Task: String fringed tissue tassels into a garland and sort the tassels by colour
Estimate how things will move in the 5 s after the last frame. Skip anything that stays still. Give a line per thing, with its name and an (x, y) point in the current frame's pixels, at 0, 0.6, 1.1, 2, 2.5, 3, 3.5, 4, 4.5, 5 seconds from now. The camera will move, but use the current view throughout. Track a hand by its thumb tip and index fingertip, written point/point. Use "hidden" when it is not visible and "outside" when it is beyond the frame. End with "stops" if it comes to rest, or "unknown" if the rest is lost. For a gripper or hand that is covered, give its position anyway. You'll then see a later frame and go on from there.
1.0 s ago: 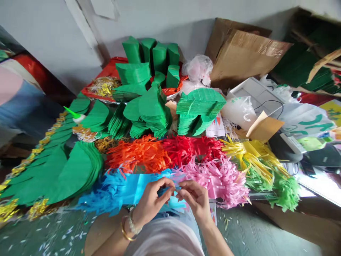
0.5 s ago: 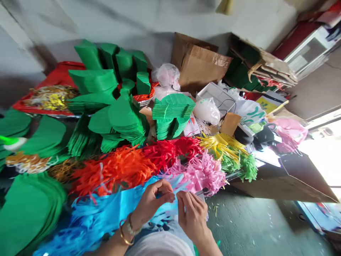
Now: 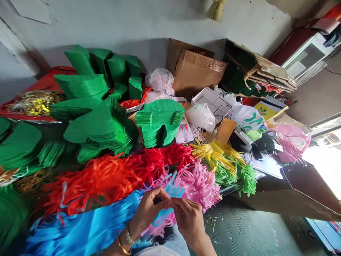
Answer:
blue fringed tissue tassel: (168, 199) (210, 166) (199, 154) (203, 148) stops
small pale tape roll: hidden hidden hidden hidden hidden hidden (210, 137) (198, 146) (184, 158) (166, 173)
left hand: (173, 200)/(169, 203) (214, 157)/(210, 159) (203, 148)/(201, 152) (199, 153)/(195, 147) (202, 154)/(202, 151) (202, 155)/(201, 157) (203, 162)/(202, 165) (176, 195)/(177, 195) (91, 238)/(95, 236) (84, 249)/outside
right hand: (176, 203)/(170, 203) (217, 156)/(214, 158) (206, 138)/(203, 136) (206, 142)/(204, 136) (208, 144)/(205, 142) (209, 135)/(209, 136) (205, 131)/(204, 135) (161, 167)/(169, 172) unknown

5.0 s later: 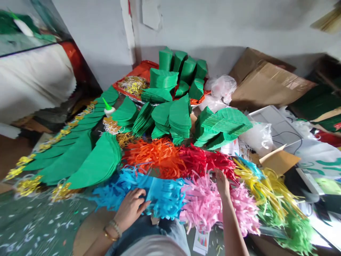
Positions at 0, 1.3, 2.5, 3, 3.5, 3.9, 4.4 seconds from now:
left hand: (150, 201)/(144, 208) (115, 197)/(111, 196) (144, 198)/(152, 195) (138, 177)/(137, 179) (148, 192)/(156, 187) (143, 193)/(153, 185) (143, 189)/(152, 184)
right hand: (218, 170)/(213, 170) (148, 209)/(146, 202) (153, 199)/(151, 198) (162, 182)/(161, 185) (163, 181)/(163, 182) (152, 199)/(153, 187) (154, 191)/(150, 184)

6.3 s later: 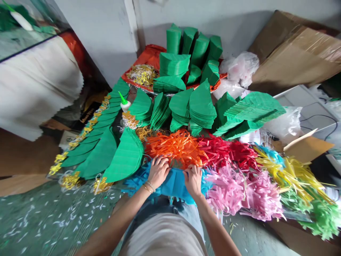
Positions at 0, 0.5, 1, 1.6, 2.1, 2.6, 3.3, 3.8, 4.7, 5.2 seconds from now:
blue fringed tissue tassel: hidden hidden hidden hidden (180, 179) (208, 188) (260, 205) (251, 194) (247, 188) (247, 192)
left hand: (170, 167)/(169, 169) (173, 173)/(175, 172) (173, 167)/(173, 168) (173, 172)/(177, 172) (178, 164)/(185, 162) unknown
right hand: (185, 171)/(185, 172) (178, 174)/(177, 174) (181, 169)/(182, 170) (180, 172)/(178, 173) (186, 168)/(186, 166) (208, 176)/(206, 171) (268, 196)/(257, 195) (246, 169)/(242, 169) (269, 184)/(265, 187) (267, 190)/(263, 191)

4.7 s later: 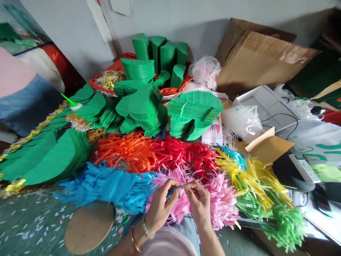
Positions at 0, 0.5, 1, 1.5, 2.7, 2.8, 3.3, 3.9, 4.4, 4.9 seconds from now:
blue fringed tissue tassel: (170, 193) (168, 196) (166, 196) (169, 197) (190, 196) (193, 196) (238, 162) (234, 159) stops
left hand: (179, 190)/(179, 190) (176, 194)/(178, 197) (173, 194)/(174, 197) (176, 195)/(178, 198) (209, 186)/(205, 184) (211, 184)/(208, 183) (187, 175)/(186, 171) (134, 160)/(139, 158) (106, 153)/(104, 145) (136, 153)/(137, 147)
right hand: (186, 187)/(185, 191) (183, 194)/(181, 196) (182, 194)/(180, 196) (183, 199)/(182, 198) (213, 185)/(209, 180) (214, 182)/(211, 176) (233, 166)/(233, 162) (162, 167)/(160, 163) (136, 159)/(136, 153) (107, 151)/(97, 141)

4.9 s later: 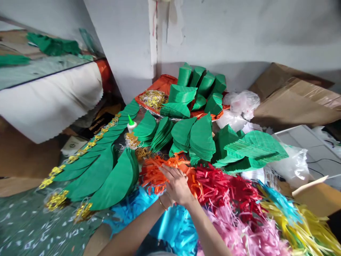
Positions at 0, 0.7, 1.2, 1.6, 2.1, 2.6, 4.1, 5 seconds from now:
left hand: (188, 181)/(187, 174) (177, 191)/(187, 182) (175, 179)/(181, 179) (178, 167)/(178, 167) (178, 185)/(184, 182) (178, 178)/(185, 173) (187, 170)/(188, 170) (185, 167)/(184, 168)
right hand: (170, 179)/(163, 167) (186, 191)/(181, 184) (192, 184)/(188, 184) (194, 179)/(192, 179) (194, 180)/(193, 178) (187, 186)/(184, 178) (195, 175)/(194, 174) (194, 174)/(193, 176)

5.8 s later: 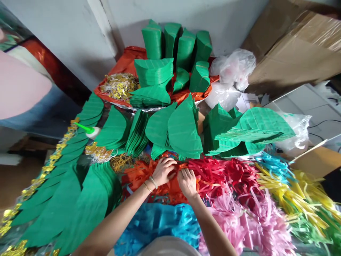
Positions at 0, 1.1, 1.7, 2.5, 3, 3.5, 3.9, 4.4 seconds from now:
orange fringed tissue sheet: hidden (174, 184) (176, 183) (153, 209) (141, 235) (69, 207) outside outside
orange fringed tissue sheet: hidden hidden hidden hidden outside (183, 202) (186, 231) (256, 211)
right hand: (180, 174)/(179, 176) (183, 174)/(181, 173) (182, 171)/(181, 174) (197, 190)/(197, 168) (172, 216)/(166, 205) (173, 177)/(175, 172) (184, 213)/(180, 192) outside/(219, 246)

